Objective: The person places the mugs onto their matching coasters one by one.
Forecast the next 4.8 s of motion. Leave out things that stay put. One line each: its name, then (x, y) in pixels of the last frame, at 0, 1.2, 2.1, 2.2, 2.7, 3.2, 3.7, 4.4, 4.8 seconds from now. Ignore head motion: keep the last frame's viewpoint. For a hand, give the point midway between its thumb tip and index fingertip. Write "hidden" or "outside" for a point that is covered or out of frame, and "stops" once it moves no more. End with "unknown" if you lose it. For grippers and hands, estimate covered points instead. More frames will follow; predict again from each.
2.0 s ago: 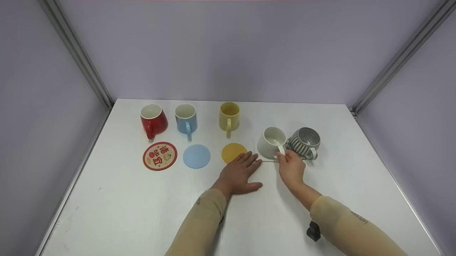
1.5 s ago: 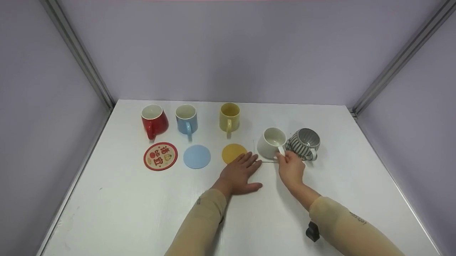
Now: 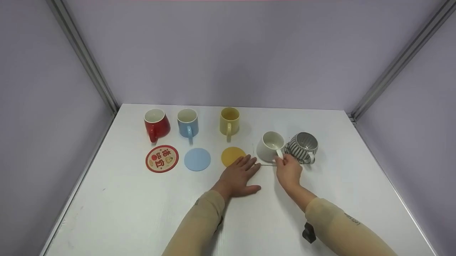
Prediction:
left hand: (259, 175) (229, 176) stops
right hand: (276, 157) (280, 147) (248, 132) (242, 131) (230, 127) (234, 124) (232, 125) (227, 129) (226, 129)

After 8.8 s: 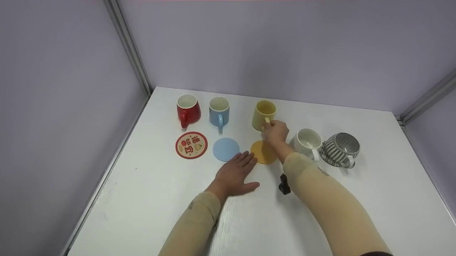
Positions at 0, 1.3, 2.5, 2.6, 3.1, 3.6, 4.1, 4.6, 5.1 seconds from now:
yellow mug: (264, 115) (268, 118) (268, 125) (268, 126) (270, 130) (270, 134) (270, 138) stops
right hand: (263, 125) (267, 127) (269, 136) (269, 136) (271, 141) (271, 146) (272, 149) stops

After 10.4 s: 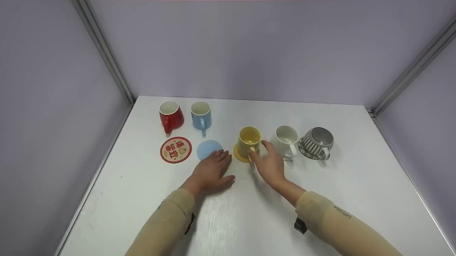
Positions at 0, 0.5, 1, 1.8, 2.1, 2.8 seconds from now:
left hand: (232, 166) (204, 147) (195, 140) (190, 135) (194, 133) (200, 124)
right hand: (253, 147) (232, 150) (211, 157) (211, 175) stops

